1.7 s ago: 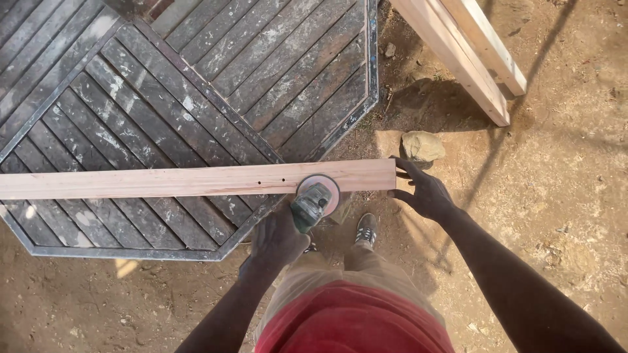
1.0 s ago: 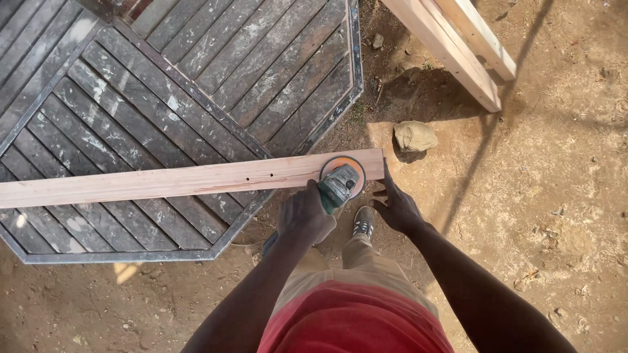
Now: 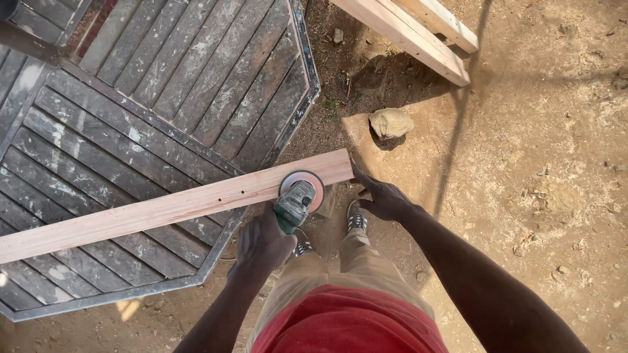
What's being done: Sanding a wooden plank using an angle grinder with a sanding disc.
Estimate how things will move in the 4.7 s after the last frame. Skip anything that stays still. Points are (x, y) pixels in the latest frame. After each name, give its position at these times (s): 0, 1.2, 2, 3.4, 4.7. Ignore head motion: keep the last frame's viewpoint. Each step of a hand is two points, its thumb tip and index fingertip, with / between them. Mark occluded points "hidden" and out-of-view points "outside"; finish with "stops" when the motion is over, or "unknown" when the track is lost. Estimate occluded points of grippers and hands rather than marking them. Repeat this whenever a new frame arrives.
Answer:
green angle grinder with sanding disc: (286, 218) (309, 194) (217, 237) (345, 217) (246, 234)
long pale wooden plank with drilled holes: (69, 233) (70, 230) (47, 236) (15, 250) (50, 233)
left hand: (282, 238)/(277, 220) (304, 213)/(299, 196) (234, 254)/(215, 238) (137, 191)/(136, 202) (132, 193)/(135, 198)
right hand: (356, 202)/(351, 164) (355, 206)/(351, 165) (355, 197)/(358, 170) (320, 219)/(344, 221) (227, 221)/(240, 226)

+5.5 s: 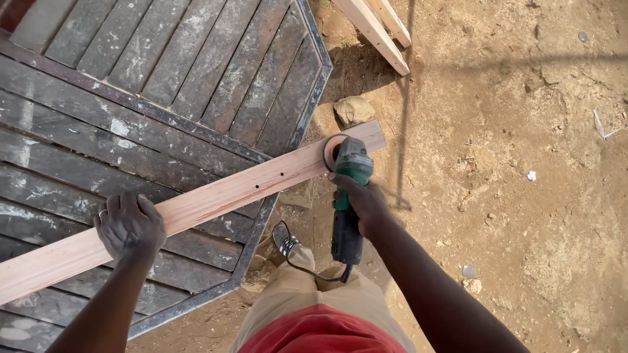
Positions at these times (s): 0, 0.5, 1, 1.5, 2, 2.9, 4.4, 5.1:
green angle grinder with sanding disc: (350, 193) (285, 254) (332, 223) (378, 178) (326, 207) (343, 217) (220, 242) (246, 239)
long pale wooden plank with drilled holes: (78, 253) (85, 261) (80, 262) (77, 257) (73, 260) (54, 270) outside outside
left hand: (141, 200)/(138, 205) (140, 201)/(139, 205) (144, 201)/(143, 206) (144, 203)/(143, 209) (145, 203)/(142, 210) (142, 204)/(143, 215) outside outside
right hand: (327, 181)/(336, 186) (261, 246)/(275, 248) (311, 214)/(322, 217) (359, 161)/(365, 170) (301, 195)/(311, 201) (319, 203)/(328, 211) (195, 238)/(212, 235) (222, 236)/(234, 240)

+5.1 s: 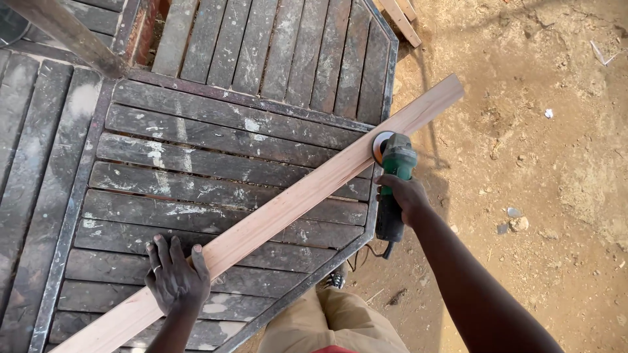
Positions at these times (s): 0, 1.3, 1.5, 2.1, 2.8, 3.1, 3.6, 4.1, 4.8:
green angle grinder with sanding disc: (394, 180) (375, 201) (355, 210) (360, 199) (334, 237) (245, 315) (304, 269) (225, 316) (183, 349)
long pale wooden plank with drilled holes: (240, 240) (237, 240) (239, 238) (246, 234) (218, 257) (237, 240) (234, 241) (226, 245) (214, 255)
left hand: (196, 246)/(174, 239) (196, 246)/(175, 241) (195, 246)/(176, 240) (187, 249)/(174, 239) (148, 315)/(118, 292) (129, 345)/(79, 313) (128, 342)/(92, 310) outside/(65, 318) outside
right hand: (373, 184)/(381, 185) (352, 204)/(358, 204) (333, 216)/(342, 214) (333, 201)/(344, 203) (312, 241)/(319, 239) (230, 335)/(240, 323) (279, 275)/(290, 271) (205, 334)/(222, 318) outside/(184, 350)

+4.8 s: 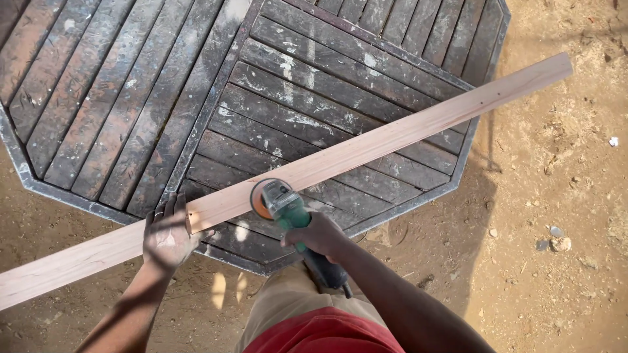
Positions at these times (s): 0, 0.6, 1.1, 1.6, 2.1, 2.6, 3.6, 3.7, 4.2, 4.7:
green angle grinder with sanding disc: (298, 229) (293, 227) (321, 210) (244, 246) (192, 272) (316, 225) (253, 259) (206, 280) (228, 250) (90, 308)
long pale wooden plank with drilled holes: (329, 163) (348, 157) (334, 161) (325, 168) (322, 168) (325, 166) (332, 166) (325, 166) (303, 171) (291, 173)
left hand: (147, 222)/(172, 201) (220, 231)/(204, 200) (131, 267)/(101, 227) (130, 272)/(104, 233) (131, 267)/(103, 231) (130, 264)/(100, 231) (134, 269)/(109, 231) (131, 271)/(107, 232) outside outside/(9, 281)
right hand: (285, 240)/(295, 233) (276, 241)/(289, 233) (292, 210)/(308, 212) (221, 254)/(237, 251) (176, 290)/(198, 279) (294, 231)/(302, 231) (236, 276)/(247, 268) (190, 301)/(207, 286) (205, 254)/(216, 254) (63, 324)/(90, 311)

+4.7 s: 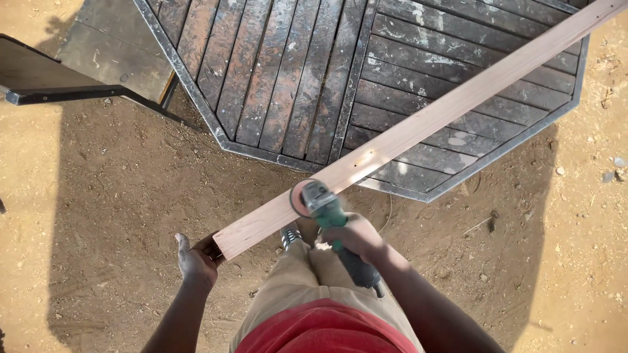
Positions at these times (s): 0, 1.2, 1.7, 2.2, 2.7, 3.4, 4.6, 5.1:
green angle grinder with sanding disc: (334, 226) (372, 212) (315, 247) (240, 295) (257, 274) (263, 274) (299, 273) (265, 279)
long pale wooden plank with drilled holes: (461, 99) (473, 99) (436, 115) (429, 118) (429, 118) (427, 119) (429, 117) (435, 113)
left hand: (176, 235)/(217, 232) (172, 242)/(216, 232) (166, 228)/(217, 229) (170, 219)/(217, 227) (171, 217)/(220, 226) (170, 214)/(219, 226) (175, 214)/(218, 226) (177, 214)/(219, 226)
right hand: (321, 238)/(328, 230) (356, 227)/(363, 223) (295, 265)/(307, 259) (217, 317)/(248, 295) (235, 296)/(267, 272) (241, 296)/(272, 270) (279, 294)/(303, 272) (248, 302)/(275, 275)

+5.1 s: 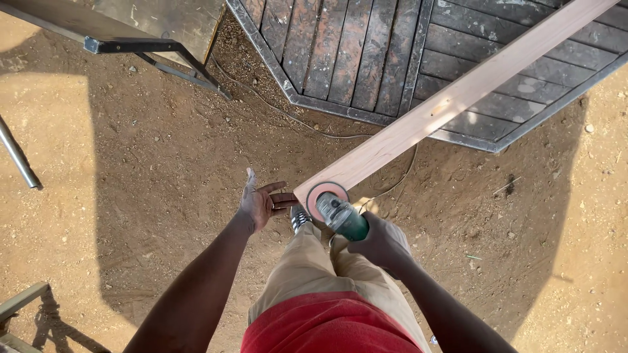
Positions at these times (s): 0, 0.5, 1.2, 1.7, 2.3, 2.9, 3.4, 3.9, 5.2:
green angle grinder with sanding disc: (353, 227) (339, 207) (445, 193) (469, 161) (436, 136) (351, 141) (327, 186) (298, 236) (347, 186)
long pale wooden plank with drilled holes: (528, 48) (529, 46) (544, 33) (533, 13) (529, 18) (542, 16) (542, 16) (507, 36) (506, 40)
left hand: (249, 171)/(287, 183) (248, 172)/(287, 183) (300, 185)/(296, 181) (271, 173)/(288, 183) (308, 171)/(299, 175) (391, 125)/(362, 136) (358, 183)/(323, 186) (321, 239)/(294, 233) (355, 190)/(336, 185)
right hand: (343, 247)/(360, 223) (328, 227)/(349, 205) (426, 203)/(436, 198) (455, 172)/(461, 162) (422, 153)/(435, 141) (366, 183)/(377, 153) (419, 83)/(416, 80) (452, 96)/(429, 71) (450, 93)/(432, 68)

